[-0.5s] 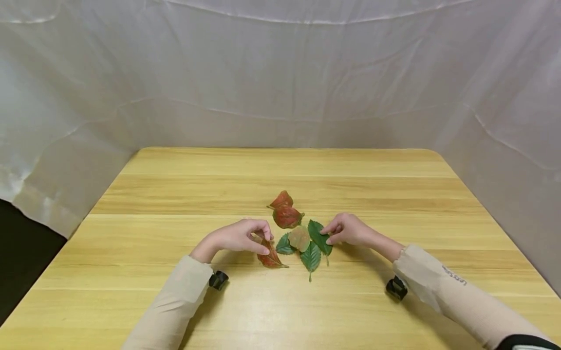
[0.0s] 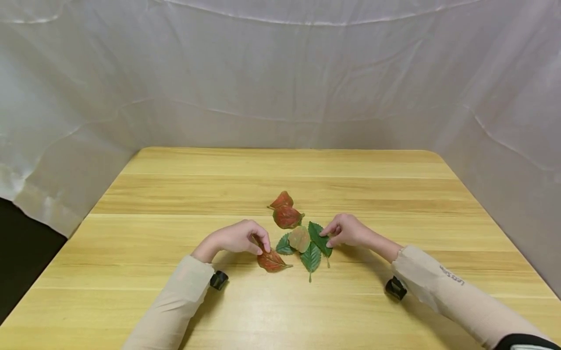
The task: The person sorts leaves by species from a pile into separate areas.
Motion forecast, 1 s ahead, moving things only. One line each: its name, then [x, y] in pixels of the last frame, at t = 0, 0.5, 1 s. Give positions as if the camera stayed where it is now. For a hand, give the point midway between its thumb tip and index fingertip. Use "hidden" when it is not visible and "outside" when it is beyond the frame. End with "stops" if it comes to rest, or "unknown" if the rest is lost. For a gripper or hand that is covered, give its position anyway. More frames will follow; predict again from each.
red-orange leaf: [272, 261] [272, 252] [272, 237]
left hand: [266, 254] [268, 250] [271, 239]

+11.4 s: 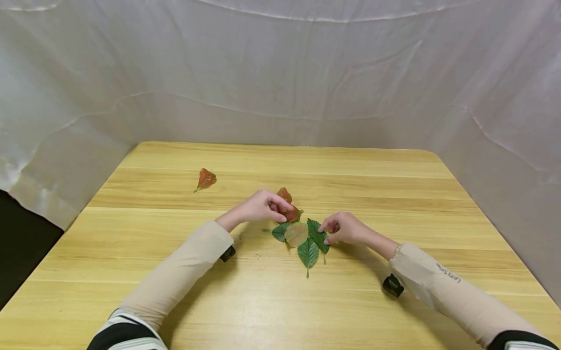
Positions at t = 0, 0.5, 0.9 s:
left hand: [291, 215] [296, 228] [297, 232]

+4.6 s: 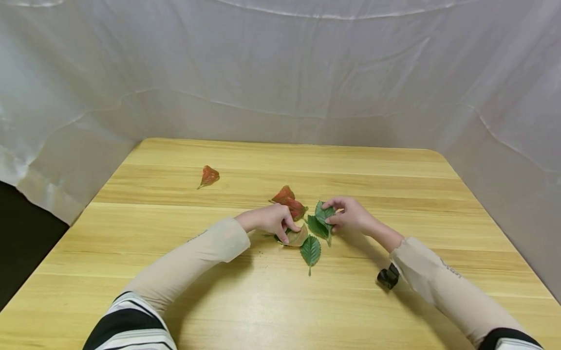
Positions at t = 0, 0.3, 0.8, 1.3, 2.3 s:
green leaf: [325, 214] [327, 204] [327, 195] [327, 185] [329, 177]
right hand: [327, 216] [329, 206] [329, 196] [329, 186] [333, 178]

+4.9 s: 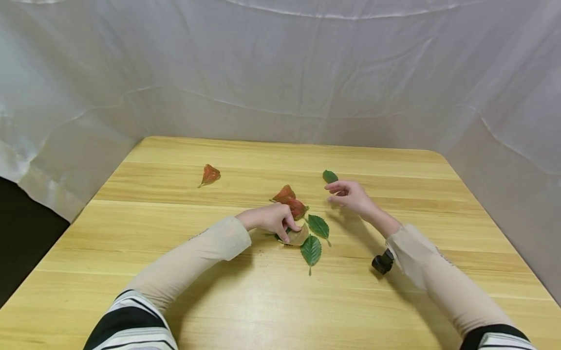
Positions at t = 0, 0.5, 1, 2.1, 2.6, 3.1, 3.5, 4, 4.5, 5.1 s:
left hand: [296, 237] [296, 237] [296, 236] [297, 234] [298, 226] [295, 202] [290, 192] stops
right hand: [328, 193] [325, 206] [324, 221] [323, 226] stops

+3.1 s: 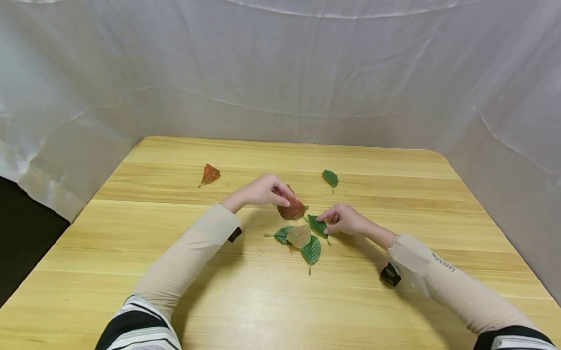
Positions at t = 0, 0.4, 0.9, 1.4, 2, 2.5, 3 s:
red-orange leaf: [288, 191] [288, 191] [288, 191] [286, 193] [285, 192] [278, 187] [264, 178]
left hand: [294, 202] [290, 192] [288, 187] [290, 191] [287, 190] [279, 184] [266, 176]

